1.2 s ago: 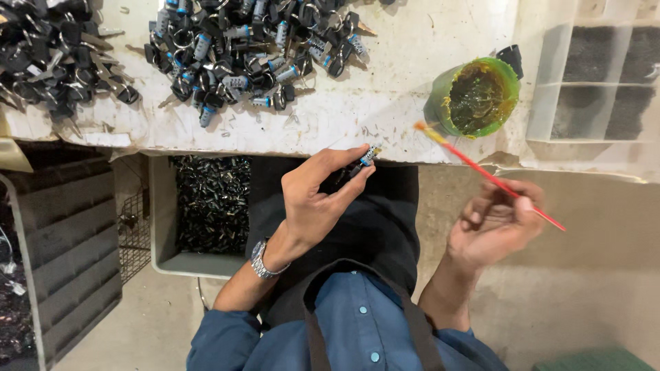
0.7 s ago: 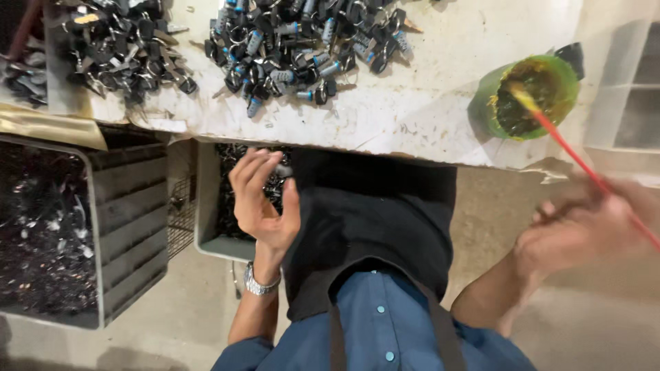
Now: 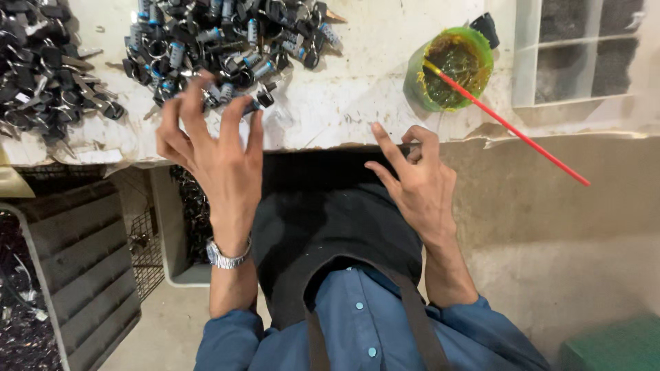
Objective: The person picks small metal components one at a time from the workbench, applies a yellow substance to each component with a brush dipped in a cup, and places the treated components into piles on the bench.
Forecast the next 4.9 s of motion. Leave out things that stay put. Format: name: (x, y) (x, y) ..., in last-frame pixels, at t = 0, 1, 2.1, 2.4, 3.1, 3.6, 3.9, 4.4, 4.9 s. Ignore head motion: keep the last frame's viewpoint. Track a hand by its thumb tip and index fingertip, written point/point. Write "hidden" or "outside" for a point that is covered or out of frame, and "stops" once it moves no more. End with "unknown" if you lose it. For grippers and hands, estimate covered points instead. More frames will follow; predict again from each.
red-handled paintbrush: (505, 124) (505, 124) (456, 157) (494, 145) (481, 115) (481, 115) (481, 115) (481, 115) (520, 135)
grey-blue lock cylinder with key: (254, 104) (368, 171) (350, 145) (348, 150) hidden hidden hidden hidden hidden
grey-blue lock cylinder with key: (263, 70) (263, 70) (263, 70) (263, 70) (270, 70) (276, 154) (353, 163) (370, 176) (352, 164)
left hand: (257, 121)/(246, 110) (369, 178)/(357, 162) (350, 158)/(337, 137) (345, 164)/(332, 142) (275, 94)/(262, 77) (291, 163)/(286, 141) (351, 179)/(344, 152) (360, 187)/(357, 173) (351, 176)/(341, 155)
right hand: (374, 166)/(382, 132) (378, 167)/(386, 162) (523, 168)/(493, 173) (554, 172)/(529, 165) (401, 159)/(406, 150) (388, 154)/(385, 152) (377, 164)/(377, 161) (379, 180)/(392, 173) (570, 165)/(534, 156)

